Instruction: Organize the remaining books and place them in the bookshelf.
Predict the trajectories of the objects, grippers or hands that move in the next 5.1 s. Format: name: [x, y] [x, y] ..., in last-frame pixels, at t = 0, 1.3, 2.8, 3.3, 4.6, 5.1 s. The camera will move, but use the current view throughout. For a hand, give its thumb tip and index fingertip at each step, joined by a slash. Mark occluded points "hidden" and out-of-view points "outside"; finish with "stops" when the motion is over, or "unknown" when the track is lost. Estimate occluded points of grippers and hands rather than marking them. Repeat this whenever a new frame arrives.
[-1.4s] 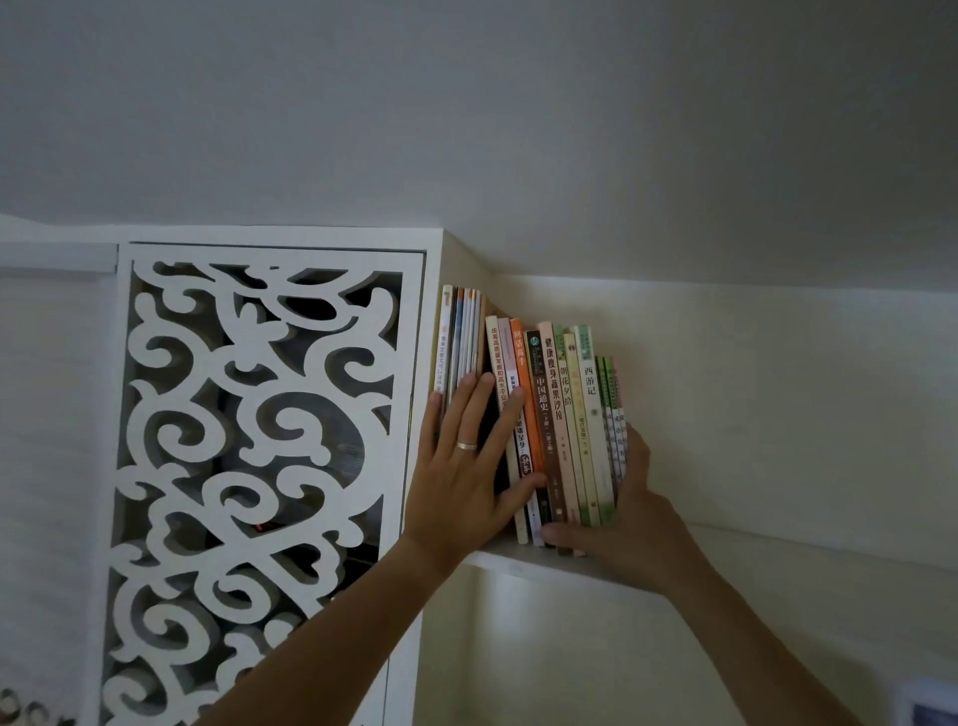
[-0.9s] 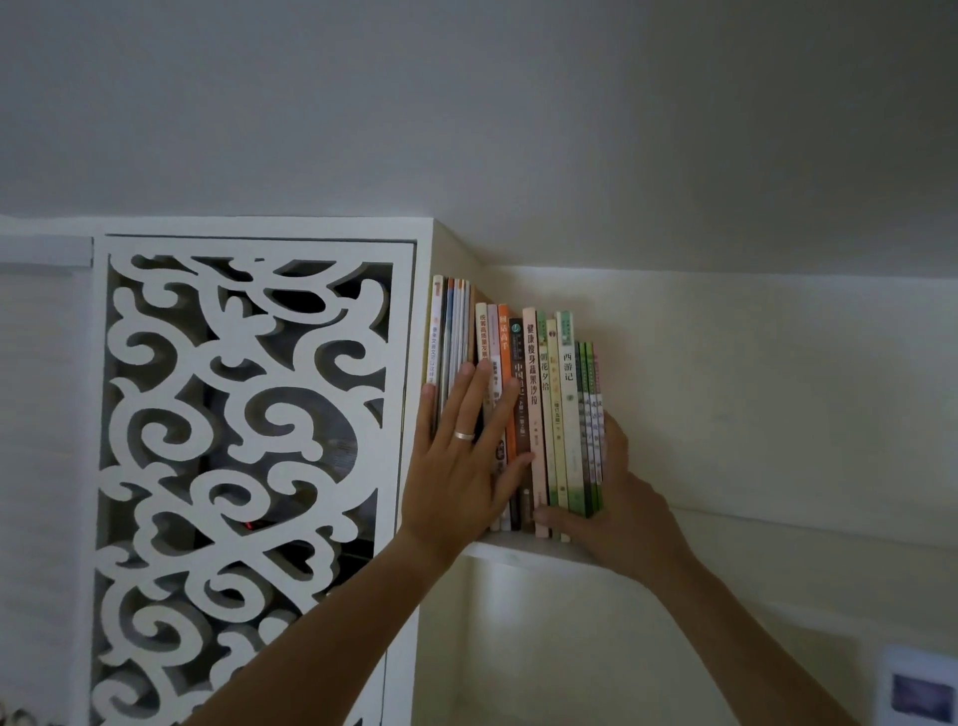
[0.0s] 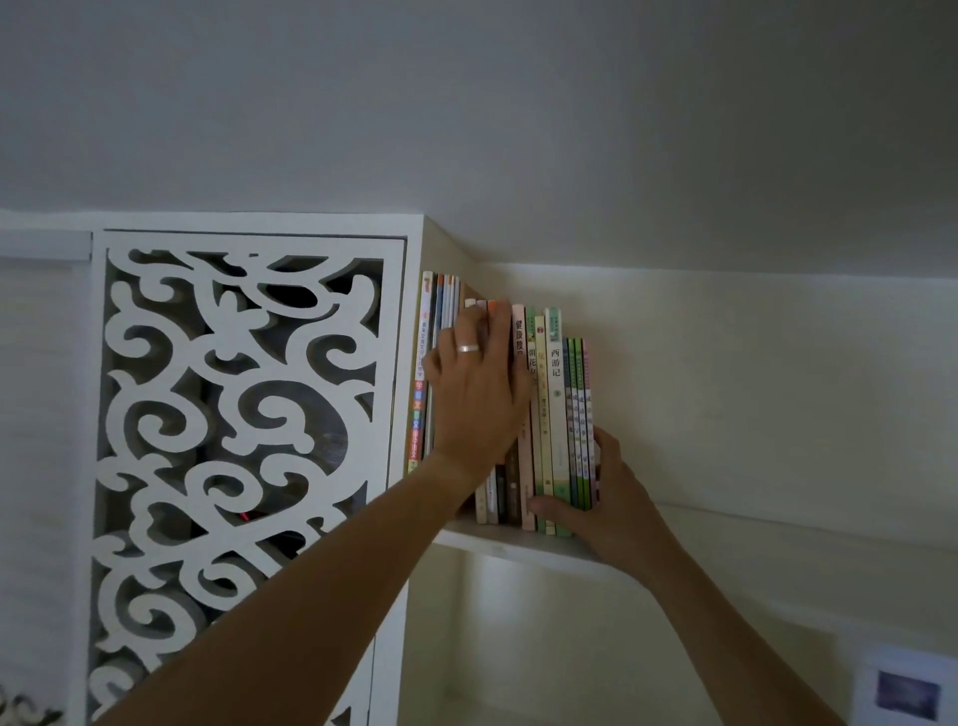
dark brown book: [510, 434] [507, 430] [624, 420] [570, 423] stops
bunch of thin green and pink books: [579, 424] [579, 424] [679, 429] [668, 435] [594, 433] [595, 432]
left hand: [517, 350]/[501, 305] [527, 424]/[519, 407] [630, 428]/[615, 383] [578, 429]/[537, 371] [531, 376]/[509, 325] [538, 362]/[521, 320]
right hand: [527, 505]/[575, 425] [571, 483]/[609, 428] [661, 475]/[677, 459] [620, 469]/[658, 454] [573, 491]/[601, 450] [575, 493]/[604, 458]

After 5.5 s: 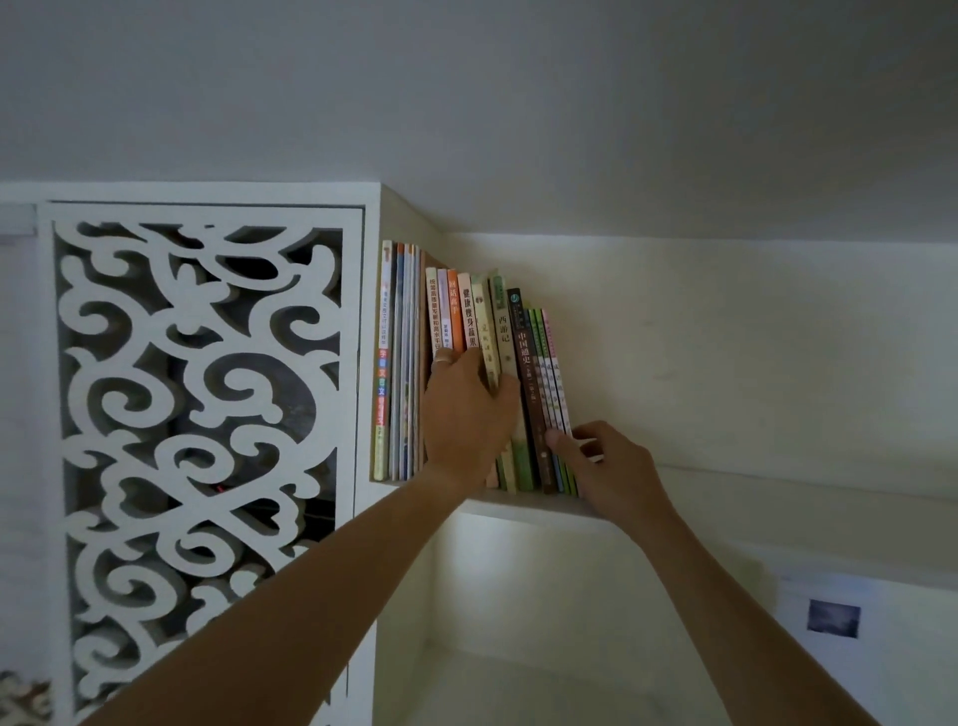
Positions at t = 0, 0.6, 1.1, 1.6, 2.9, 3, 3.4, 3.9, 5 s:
pale yellow book: [491, 374] [494, 374] [606, 328] [561, 381] [517, 325] [516, 330] [516, 383] stops
bunch of thin green and pink books: [554, 397] [576, 387] [659, 388] [637, 389] [538, 367] [538, 368] [536, 387] [546, 389] [534, 391]
left hand: [504, 366]/[498, 359] [500, 377]/[468, 314] [554, 346]/[518, 288] [554, 377]/[524, 336] [532, 377]/[501, 328] [532, 376]/[501, 328] [523, 394]/[493, 331] [502, 383]/[471, 324] [435, 410]/[425, 348]
right hand: [558, 426]/[569, 430] [569, 443]/[606, 416] [616, 441]/[651, 426] [606, 444]/[644, 424] [512, 478]/[538, 403] [510, 485]/[539, 402] [512, 484]/[538, 400] [513, 478]/[541, 399] [491, 478]/[537, 370]

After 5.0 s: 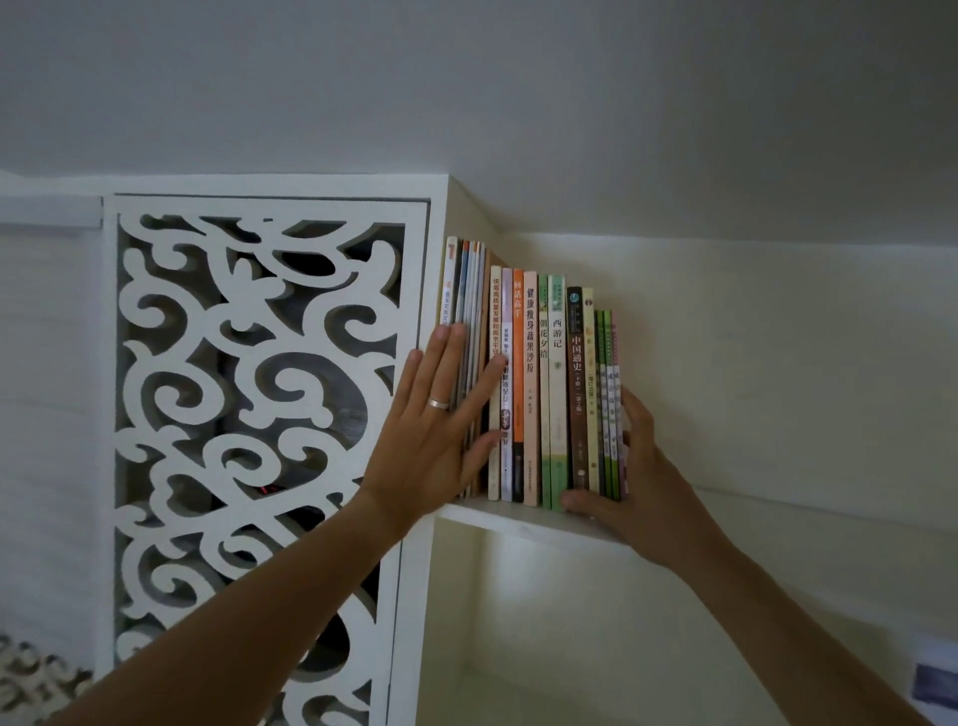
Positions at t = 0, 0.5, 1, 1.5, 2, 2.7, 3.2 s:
left hand: [494, 422]/[487, 355] [507, 417]/[470, 336] [504, 461]/[468, 374] [568, 442]/[536, 355] [605, 497]/[570, 370] [602, 505]/[569, 382] [601, 501]/[568, 385]
right hand: [556, 502]/[611, 384] [567, 457]/[611, 388] [570, 495]/[614, 388] [576, 451]/[610, 386] [591, 414]/[610, 376] [609, 449]/[621, 391] [608, 433]/[615, 399]

